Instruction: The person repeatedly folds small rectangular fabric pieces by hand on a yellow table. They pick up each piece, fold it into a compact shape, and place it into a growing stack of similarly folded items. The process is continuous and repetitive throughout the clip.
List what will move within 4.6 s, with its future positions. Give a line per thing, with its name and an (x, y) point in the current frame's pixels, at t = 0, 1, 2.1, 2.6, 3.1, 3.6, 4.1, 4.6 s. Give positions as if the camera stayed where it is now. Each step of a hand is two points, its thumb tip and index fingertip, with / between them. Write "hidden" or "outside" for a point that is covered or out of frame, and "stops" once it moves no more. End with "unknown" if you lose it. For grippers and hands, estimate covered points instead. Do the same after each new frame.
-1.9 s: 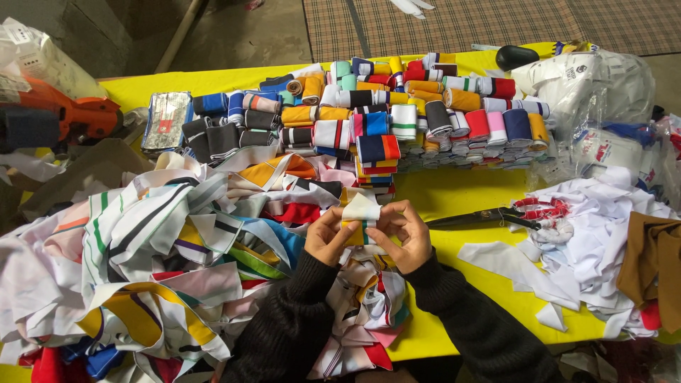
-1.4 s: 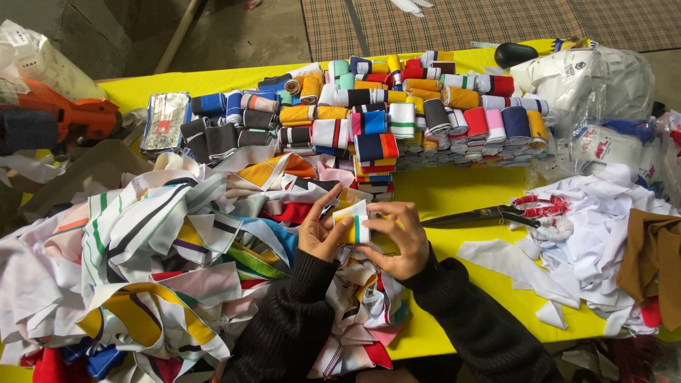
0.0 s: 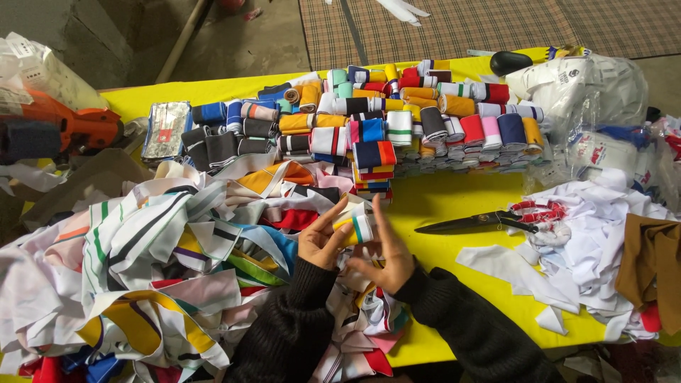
yellow and white fabric strip with teal stripe: (354, 227) (354, 241) (352, 228) (352, 230) (359, 235) (347, 226) (351, 228) (356, 236)
left hand: (349, 224)/(342, 195) (353, 231)/(356, 202) (345, 220)/(339, 195) (350, 224)/(346, 197) (344, 229)/(359, 203) (342, 222)/(339, 193) (351, 224)/(346, 197) (350, 225)/(351, 202)
right hand: (345, 261)/(375, 195) (363, 249)/(356, 246) (343, 262)/(377, 200) (364, 241)/(355, 239) (378, 232)/(370, 224) (344, 263)/(369, 207) (361, 247)/(365, 207) (361, 246)/(354, 247)

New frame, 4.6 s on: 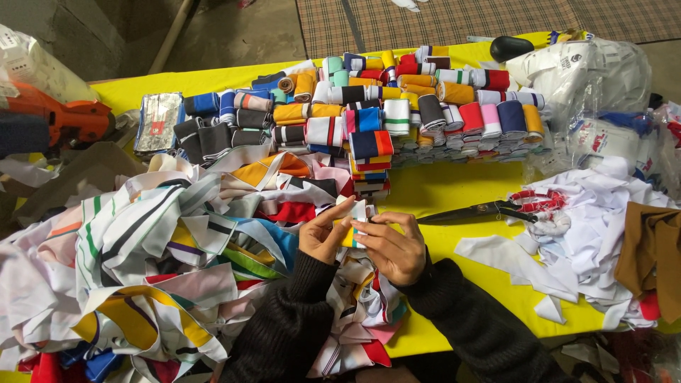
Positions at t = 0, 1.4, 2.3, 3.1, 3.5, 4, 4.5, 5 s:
left hand: (348, 218)/(349, 195) (346, 221)/(339, 193) (350, 226)/(357, 202) (356, 227)/(352, 196) (362, 233)/(355, 196) (348, 223)/(346, 196) (352, 227)/(352, 199) (371, 252)/(357, 199)
right hand: (359, 240)/(353, 241) (358, 241)/(354, 235) (376, 231)/(369, 222) (368, 229)/(362, 221) (368, 228)/(360, 216) (356, 244)/(358, 217) (366, 240)/(356, 232) (375, 229)/(382, 204)

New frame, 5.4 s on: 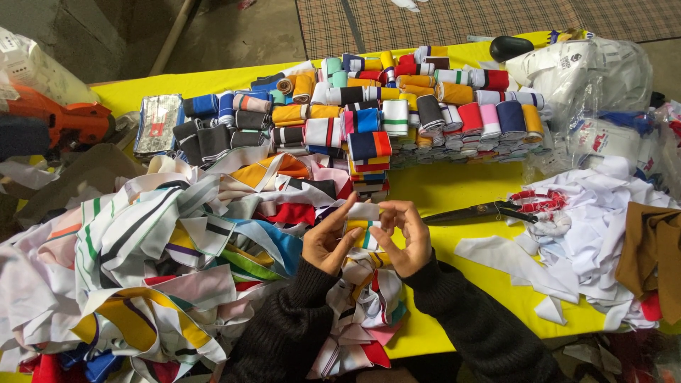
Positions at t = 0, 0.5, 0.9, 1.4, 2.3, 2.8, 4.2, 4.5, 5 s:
yellow and white fabric strip with teal stripe: (363, 228) (365, 232) (357, 230) (363, 222) (356, 224) (353, 225) (401, 116) stops
left hand: (356, 227)/(348, 190) (364, 234)/(351, 190) (357, 231)/(337, 189) (367, 233)/(364, 234) (362, 230)/(340, 191) (359, 227)/(330, 190) (337, 213)/(325, 190) stops
right hand: (373, 229)/(381, 209) (372, 228)/(371, 224) (369, 234)/(372, 232) (378, 224)/(381, 244) (362, 235)/(361, 232) (366, 233)/(371, 226) (409, 130)/(407, 119) (407, 123)/(402, 113) (405, 123)/(405, 108)

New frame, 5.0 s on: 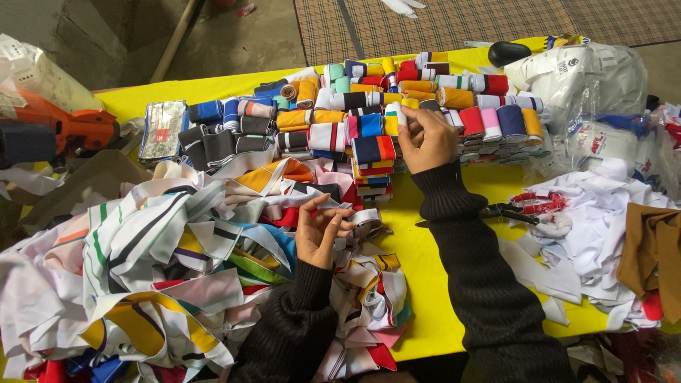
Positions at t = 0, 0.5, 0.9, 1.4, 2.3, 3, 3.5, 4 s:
purple and white patterned fabric strip: (365, 217) (365, 217) (361, 217) (346, 221) (369, 222) (397, 253) (397, 268) (361, 211)
left hand: (335, 217)/(325, 195) (335, 216)/(326, 195) (327, 214)/(319, 194) (323, 213)/(314, 195) (340, 217)/(343, 210) (378, 248)/(380, 249) (380, 257)/(374, 264) (344, 226)/(333, 194)
right hand: (403, 127)/(403, 112) (405, 130)/(408, 113) (369, 213)/(371, 209) (347, 228)/(348, 225) (406, 223)/(395, 221) (381, 211)/(350, 225) (359, 221)/(353, 234) (392, 199)/(388, 205)

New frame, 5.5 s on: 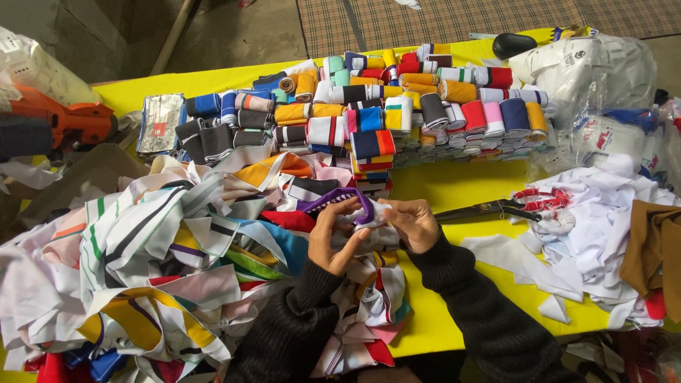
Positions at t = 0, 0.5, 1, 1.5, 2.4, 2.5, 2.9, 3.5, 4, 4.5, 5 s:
purple and white patterned fabric strip: (356, 205) (377, 214) (335, 219) (347, 218) (367, 211) (365, 218) (348, 215) (352, 216) (350, 215) (349, 210) (346, 210)
left hand: (366, 229)/(355, 200) (387, 259)/(376, 258) (333, 214)/(338, 230) (345, 229)/(357, 224) (376, 236)/(372, 233) (369, 235)/(366, 230) (343, 218)/(341, 203) (334, 218)/(339, 206) (334, 215)/(336, 195) (345, 224)/(334, 193) (343, 220)/(330, 188)
right hand: (379, 213)/(380, 228) (400, 193)/(394, 211) (349, 256)/(352, 254) (350, 250)/(351, 241) (384, 193)/(385, 223) (377, 200)/(379, 227) (368, 222)/(372, 215) (344, 241)/(338, 240) (360, 219)/(355, 215) (357, 217)/(354, 212) (361, 217)/(365, 204)

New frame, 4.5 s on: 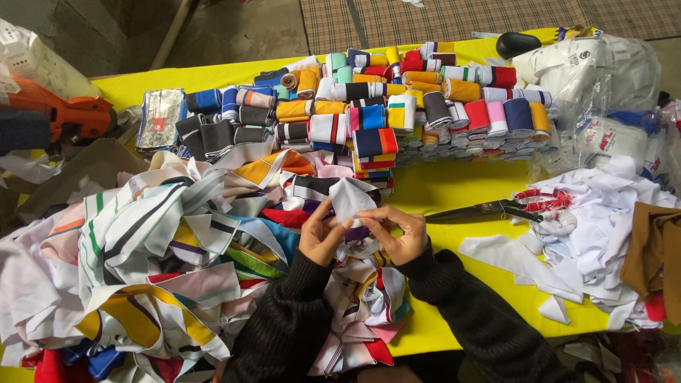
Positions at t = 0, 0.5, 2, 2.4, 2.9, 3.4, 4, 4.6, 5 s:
purple and white patterned fabric strip: (352, 210) (349, 209) (353, 219) (352, 219) (351, 225) (354, 222) (354, 224) (351, 231) (355, 224)
left hand: (348, 223)/(337, 192) (346, 219)/(332, 187) (348, 221)/(347, 188) (345, 221)/(343, 188) (341, 220)/(341, 184) (355, 224)/(353, 193) (347, 221)/(347, 192) (347, 221)/(346, 189) (357, 224)/(360, 199)
right hand: (361, 217)/(358, 212) (364, 217)/(368, 203) (364, 219)/(363, 209) (358, 227)/(353, 216) (360, 243)/(349, 238) (363, 225)/(362, 220) (358, 239)/(363, 215) (363, 235)/(356, 229) (364, 223)/(363, 215)

